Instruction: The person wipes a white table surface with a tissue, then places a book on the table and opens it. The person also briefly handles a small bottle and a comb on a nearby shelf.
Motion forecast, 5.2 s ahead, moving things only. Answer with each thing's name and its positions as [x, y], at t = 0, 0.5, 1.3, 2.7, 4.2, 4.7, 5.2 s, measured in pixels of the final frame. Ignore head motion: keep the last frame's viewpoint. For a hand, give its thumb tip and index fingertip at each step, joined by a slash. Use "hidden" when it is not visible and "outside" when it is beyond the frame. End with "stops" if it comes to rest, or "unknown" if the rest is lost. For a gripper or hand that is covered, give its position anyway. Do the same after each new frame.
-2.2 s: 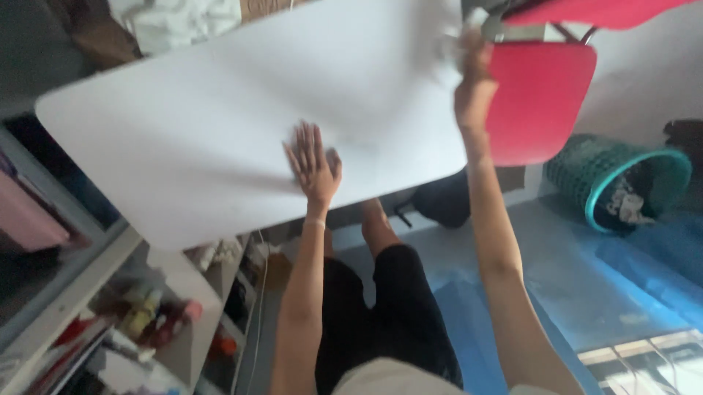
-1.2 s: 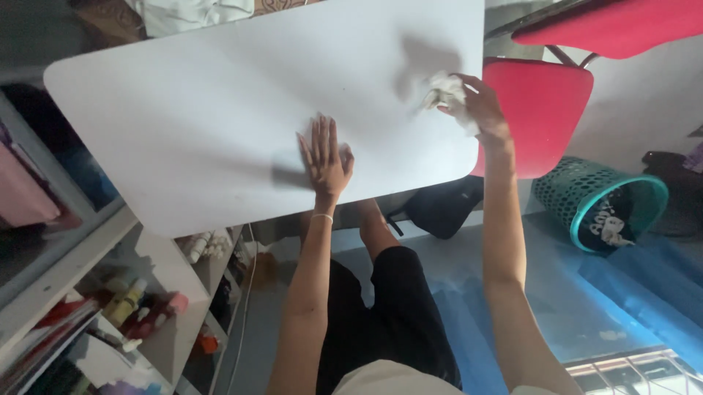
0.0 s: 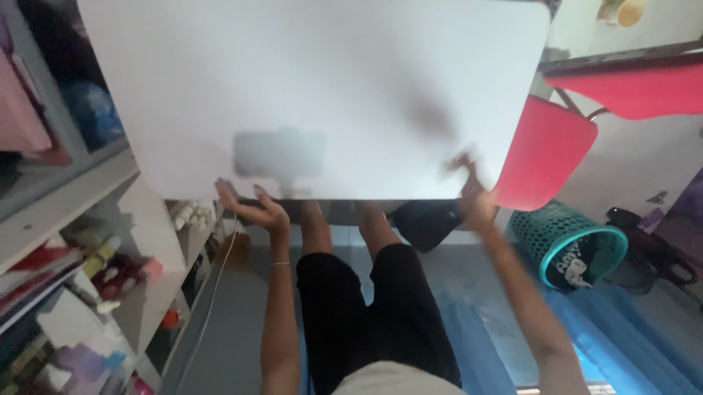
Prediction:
crumpled white tissue: [461, 171] [350, 165] [478, 154] [433, 170] [260, 182] [477, 178] [489, 208]
left hand: [257, 190]/[223, 190] [232, 208]/[245, 185] [273, 192]/[275, 184] [246, 214]/[259, 194] [205, 212]/[208, 196] [172, 190]/[174, 179] [176, 193]/[178, 185]
right hand: [471, 174]/[468, 150] [367, 178]/[356, 159] [486, 161]/[490, 139] [430, 169]/[425, 152] [277, 172]/[247, 169] [483, 157]/[474, 162] [493, 171]/[485, 187]

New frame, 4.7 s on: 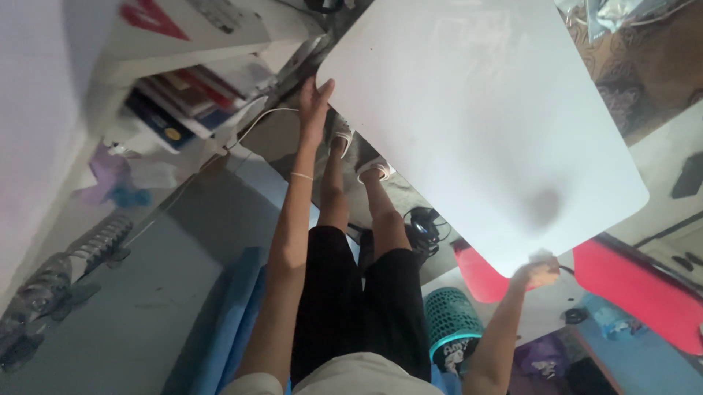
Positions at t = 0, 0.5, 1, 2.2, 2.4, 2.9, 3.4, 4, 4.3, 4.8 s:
crumpled white tissue: [540, 259] [523, 285] [501, 282] [482, 292] [478, 284] [462, 323] [514, 386] outside outside outside
white folding table: [483, 115] [492, 126] [453, 132] [474, 177] [493, 185] stops
left hand: [330, 85]/[329, 77] [327, 89]/[326, 84] [282, 111]/[282, 107] [318, 137]/[299, 121] [388, 171]/[388, 155] [466, 325]/[476, 320] [509, 368]/[511, 366] outside outside outside
right hand: [561, 249]/[544, 246] [548, 262]/[532, 269] [522, 263]/[506, 270] [516, 284]/[504, 279] [496, 286]/[495, 273] [458, 320]/[463, 315] outside outside outside outside

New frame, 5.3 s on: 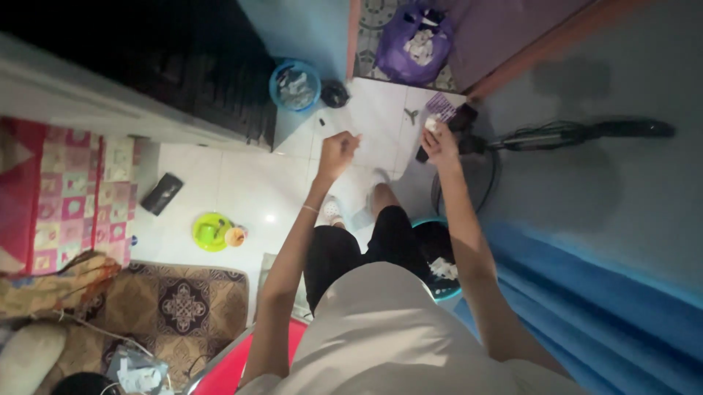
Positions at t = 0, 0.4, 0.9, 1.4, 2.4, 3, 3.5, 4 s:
crumpled white tissue: [433, 124] [477, 54] hidden hidden hidden hidden hidden hidden
left hand: [360, 138]/[354, 148] [366, 164]/[368, 169] [320, 31]/[315, 34] [250, 77]/[252, 83] [343, 43]/[345, 45] [302, 97]/[311, 96] [275, 327]/[280, 334] outside
right hand: [435, 115]/[434, 112] [488, 44]/[473, 52] outside [329, 72]/[315, 96] outside [115, 64]/[135, 96] [150, 363]/[143, 389] outside

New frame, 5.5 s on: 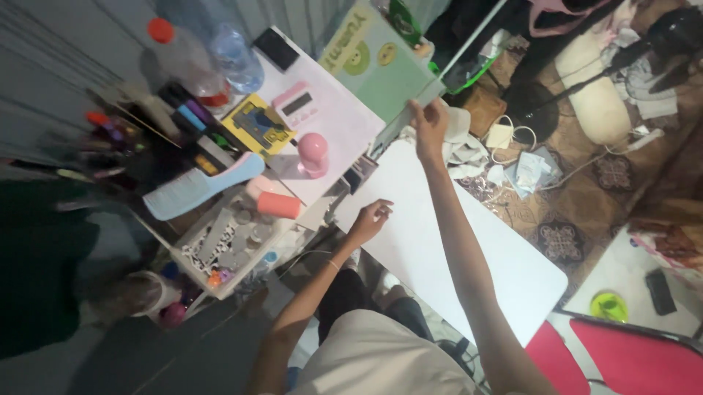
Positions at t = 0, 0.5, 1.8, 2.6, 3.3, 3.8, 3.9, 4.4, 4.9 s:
green book-like folding mirror: [379, 66] [467, 198] [423, 249] [383, 220] [384, 200] [378, 199] stops
left hand: [389, 210]/[393, 203] [437, 231]/[431, 204] [386, 231]/[385, 228] [404, 196]/[409, 191] [401, 195]/[407, 188] [387, 210]/[399, 188] [384, 208]/[395, 187] [380, 186]/[384, 181] [337, 256]/[338, 247]
right hand: [416, 103]/[417, 98] [488, 232]/[494, 226] [450, 271]/[451, 266] [391, 248]/[379, 248] [383, 233]/[374, 232] [382, 231]/[374, 231] [383, 231]/[375, 231] [391, 250]/[384, 248] [329, 260]/[335, 236]

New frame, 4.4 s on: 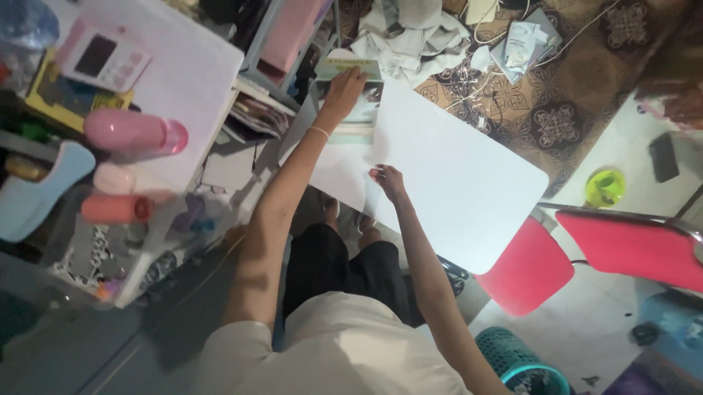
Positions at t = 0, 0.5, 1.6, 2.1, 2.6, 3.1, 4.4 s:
green book-like folding mirror: [349, 99] [356, 99] [356, 99] [356, 99] [356, 99] [360, 109] [359, 108]
left hand: [359, 82]/[363, 75] [315, 177]/[314, 166] [305, 149]/[301, 151] [305, 144]/[300, 148] [286, 140]/[285, 144] [307, 152]/[310, 151] [270, 236]/[271, 238]
right hand: [382, 159]/[373, 157] [313, 179]/[314, 151] [346, 232]/[350, 230] [345, 214]/[348, 214] [338, 182]/[343, 185] [345, 162]/[367, 145] [352, 171]/[341, 157]

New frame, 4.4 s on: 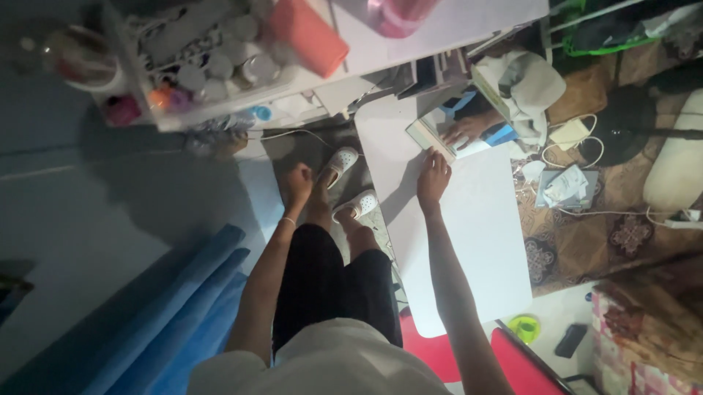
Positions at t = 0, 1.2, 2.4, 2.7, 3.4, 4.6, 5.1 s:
pink bottle: [403, 13] [403, 13] [403, 13] [403, 13] hidden hidden [403, 134]
stack of books and papers: [437, 71] [437, 71] [431, 43] [431, 42] [418, 50] [440, 62] [434, 67]
left hand: [311, 164]/[310, 165] [322, 127]/[320, 120] [375, 65]/[372, 63] [371, 52]/[372, 43] [375, 31]/[383, 28] [452, 12]/outside [418, 142]/[413, 100]
right hand: [427, 165]/[430, 147] [344, 100]/[343, 75] [410, 48]/[411, 47] [406, 50]/[409, 53] [389, 57]/[390, 59] [385, 74]/[390, 63] [412, 103]/[406, 80]

